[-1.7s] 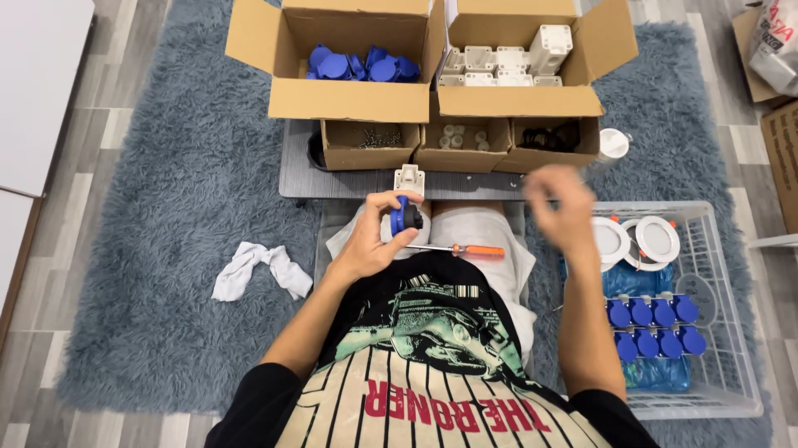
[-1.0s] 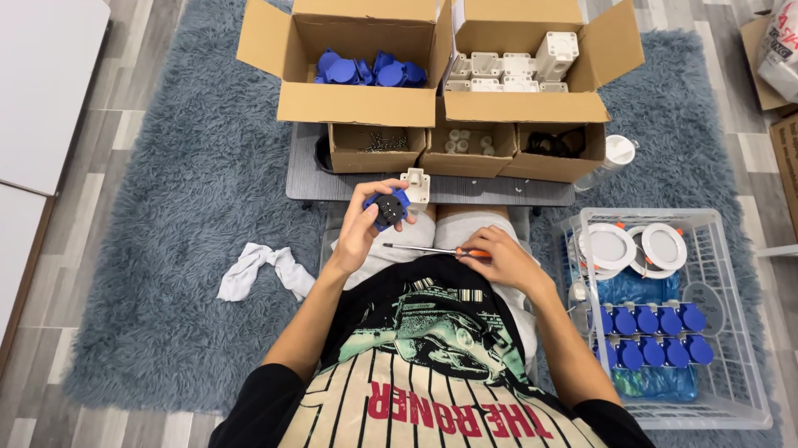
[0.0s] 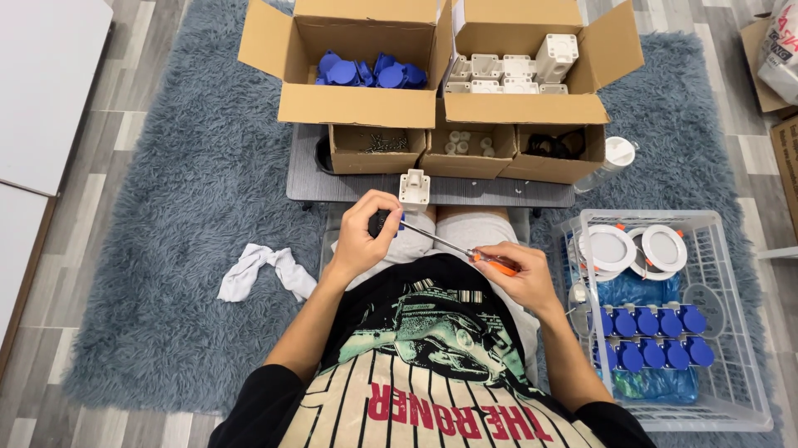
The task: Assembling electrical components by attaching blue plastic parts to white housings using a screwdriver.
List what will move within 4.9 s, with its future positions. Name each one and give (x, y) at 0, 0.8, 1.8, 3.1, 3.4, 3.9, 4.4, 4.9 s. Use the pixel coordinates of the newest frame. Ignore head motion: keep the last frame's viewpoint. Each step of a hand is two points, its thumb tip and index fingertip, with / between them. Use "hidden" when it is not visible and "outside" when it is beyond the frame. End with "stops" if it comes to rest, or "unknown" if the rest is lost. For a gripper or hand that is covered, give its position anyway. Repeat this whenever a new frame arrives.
blue and black socket part: (384, 221) (380, 221) (374, 222) (372, 212) (372, 219) (368, 217) (361, 212) (367, 215)
orange-handled screwdriver: (464, 251) (451, 258) (444, 262) (439, 249) (438, 257) stops
left hand: (400, 210)/(401, 216) (399, 210)/(395, 223) (394, 209)/(389, 224) (388, 202)/(380, 219) (390, 205)/(385, 222) (387, 204)/(382, 219) (380, 199)/(376, 212) (385, 210)/(378, 221)
right hand: (476, 264)/(477, 251) (473, 265)/(461, 269) (465, 265)/(450, 272) (452, 265)/(452, 249) (461, 261)/(448, 270) (450, 267)/(446, 260) stops

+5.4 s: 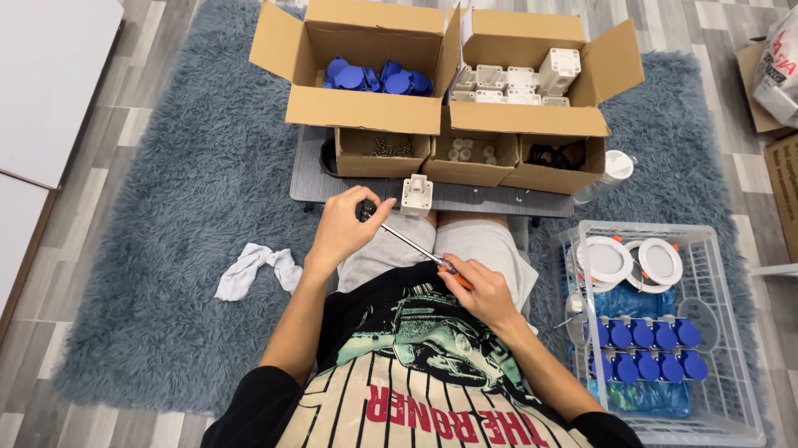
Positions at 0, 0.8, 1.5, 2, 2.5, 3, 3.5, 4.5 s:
blue and black socket part: (368, 212) (373, 213) (373, 212) (375, 216) (375, 212) (374, 211) (375, 215) (385, 229)
left hand: (391, 205)/(377, 214) (398, 208)/(385, 217) (391, 202)/(386, 219) (394, 205)/(389, 218) (394, 204)/(386, 216) (394, 200)/(384, 214) (394, 203)/(386, 221) (405, 251)/(405, 218)
right hand: (444, 273)/(444, 257) (451, 276)/(447, 264) (447, 272)/(437, 272) (449, 271)/(440, 270) (450, 276)/(444, 266) (447, 278)/(444, 266) (445, 274)/(440, 269) (454, 253)/(451, 237)

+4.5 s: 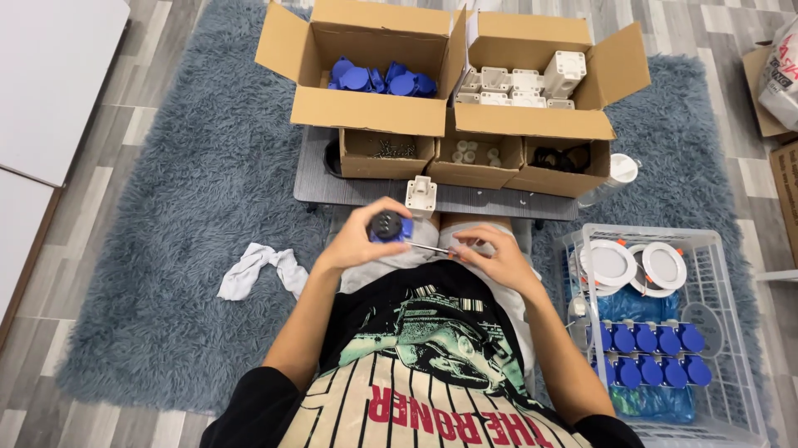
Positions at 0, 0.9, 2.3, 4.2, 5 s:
blue and black socket part: (389, 228) (430, 255) (435, 241) (421, 150) hidden
left hand: (409, 250)/(409, 217) (420, 220)/(439, 242) (432, 229)/(448, 225) (421, 166)/(422, 134) unknown
right hand: (457, 253)/(454, 236) (424, 280)/(436, 232) (422, 257)/(444, 218) (432, 246)/(442, 214) (463, 227)/(468, 206)

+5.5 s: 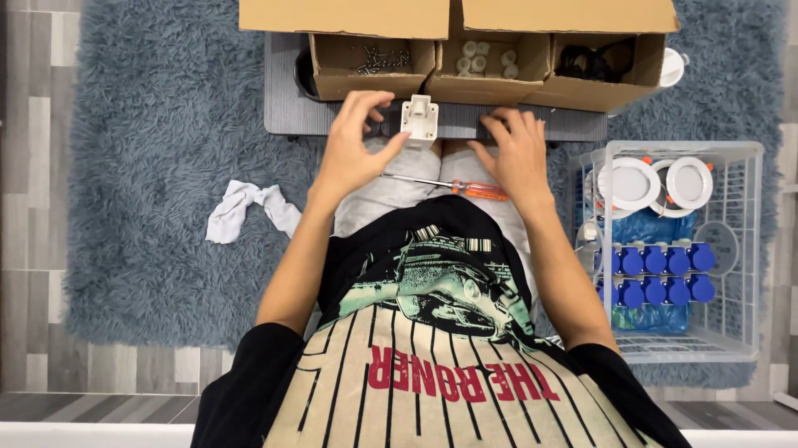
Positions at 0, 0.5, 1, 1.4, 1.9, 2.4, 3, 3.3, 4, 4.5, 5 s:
white plastic housing: (419, 121) (428, 119) (433, 126) (429, 134) (428, 133) (438, 126) (440, 124) (434, 127) stops
left hand: (405, 135)/(394, 97) (428, 147)/(423, 91) (447, 154)/(422, 108) (447, 152)/(420, 124) (446, 151)/(420, 122) (448, 144)/(426, 105) (442, 150)/(435, 102) stops
right hand: (473, 142)/(481, 121) (459, 132)/(456, 128) (448, 123)/(443, 121) (439, 123)/(436, 119) (439, 122)/(432, 115) (478, 109)/(475, 104) (470, 112)/(465, 108) (445, 113)/(437, 111) (436, 114)/(430, 109) stops

